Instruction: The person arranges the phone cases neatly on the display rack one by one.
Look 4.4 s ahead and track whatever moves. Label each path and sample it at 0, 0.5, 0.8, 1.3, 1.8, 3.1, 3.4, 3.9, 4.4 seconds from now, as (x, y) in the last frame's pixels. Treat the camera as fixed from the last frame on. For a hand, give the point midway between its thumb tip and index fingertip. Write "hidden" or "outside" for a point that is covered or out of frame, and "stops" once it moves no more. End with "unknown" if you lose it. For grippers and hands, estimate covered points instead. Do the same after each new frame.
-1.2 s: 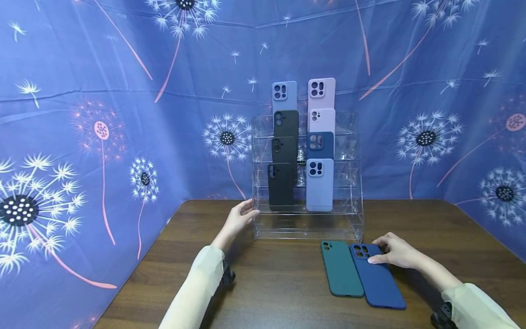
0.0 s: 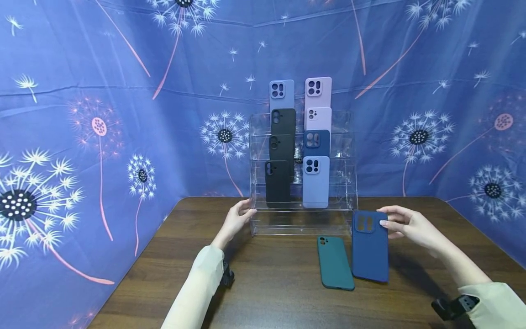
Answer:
navy blue phone case: (370, 246) (357, 218) (345, 206) (330, 197) (325, 208) stops
right hand: (388, 218) (379, 192) (365, 180) (348, 176) (339, 186) (343, 233) (342, 244) (342, 250) (344, 256)

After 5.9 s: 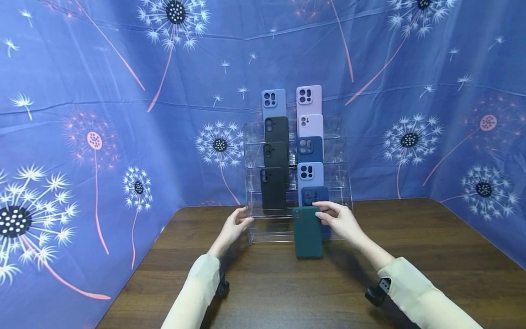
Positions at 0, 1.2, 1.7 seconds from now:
teal green phone case: (307, 232) (277, 216) (277, 216)
right hand: (321, 210) (290, 197) (296, 200)

